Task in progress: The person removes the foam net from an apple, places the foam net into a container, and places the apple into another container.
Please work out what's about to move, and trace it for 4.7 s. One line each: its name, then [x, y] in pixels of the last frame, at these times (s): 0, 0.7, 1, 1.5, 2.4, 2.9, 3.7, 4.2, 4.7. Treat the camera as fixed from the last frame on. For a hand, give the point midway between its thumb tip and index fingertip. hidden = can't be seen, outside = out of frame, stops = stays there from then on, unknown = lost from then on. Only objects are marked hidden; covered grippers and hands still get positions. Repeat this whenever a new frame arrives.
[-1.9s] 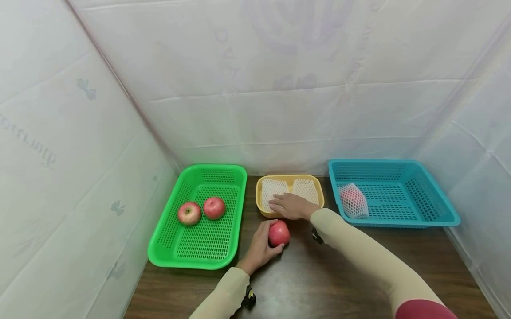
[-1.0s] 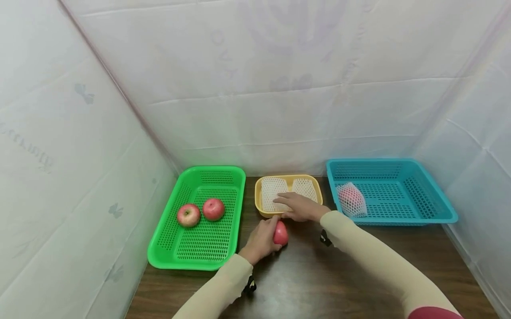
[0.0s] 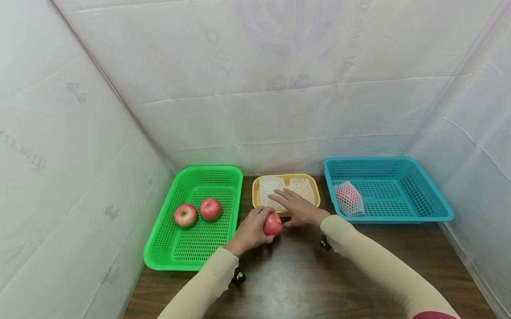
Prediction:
red apple: [272, 224] [257, 211] [250, 209] [236, 204] [220, 203] [212, 202] [205, 206] [204, 210] [202, 214]
left hand: [268, 225] [254, 211] [247, 207] [233, 202] [216, 201] [208, 201] [200, 205] [198, 211] [197, 214]
right hand: [269, 212] [259, 215] [253, 215] [245, 216] [230, 218] [225, 221] unknown

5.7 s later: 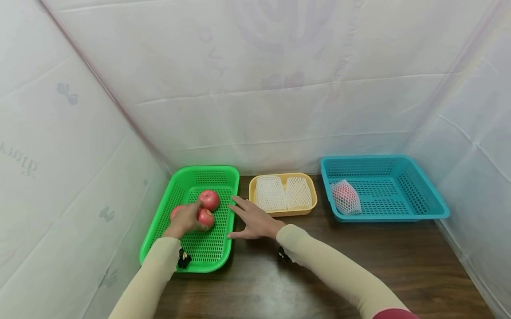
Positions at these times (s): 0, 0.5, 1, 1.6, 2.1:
left hand: [199, 217] [200, 216] [201, 213] [203, 206] [210, 200]

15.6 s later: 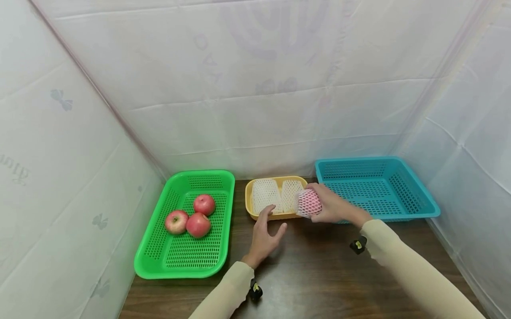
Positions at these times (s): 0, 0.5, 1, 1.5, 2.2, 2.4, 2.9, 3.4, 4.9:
red apple in foam net: [311, 202] [303, 208] [297, 214] [291, 219] [288, 224] [287, 224] [284, 228] [282, 232] [278, 233]
white foam net: [309, 203] [300, 209] [295, 215] [289, 220] [285, 225] [284, 224] [282, 228] [280, 232] [277, 233]
left hand: [275, 215] [271, 217] [266, 219] [263, 222] [260, 224] stops
right hand: [302, 203] [294, 209] [288, 214] [284, 219] [279, 225] [278, 225] [276, 228] [274, 233] [271, 233]

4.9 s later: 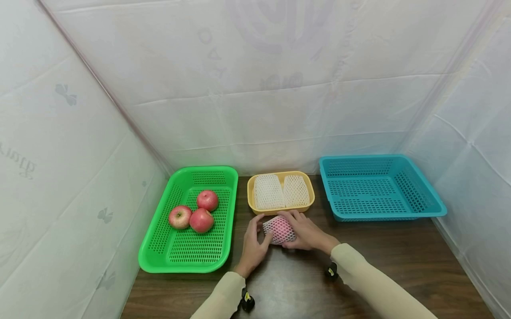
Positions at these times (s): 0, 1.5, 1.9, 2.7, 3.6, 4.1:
white foam net: [279, 229] [284, 229] [286, 228] [292, 229] [290, 230] [284, 230]
left hand: [261, 223] [262, 231] [267, 230] [276, 230] [271, 233] [267, 234]
right hand: [274, 230] [289, 227] [290, 227] [292, 227] [288, 227] [288, 228]

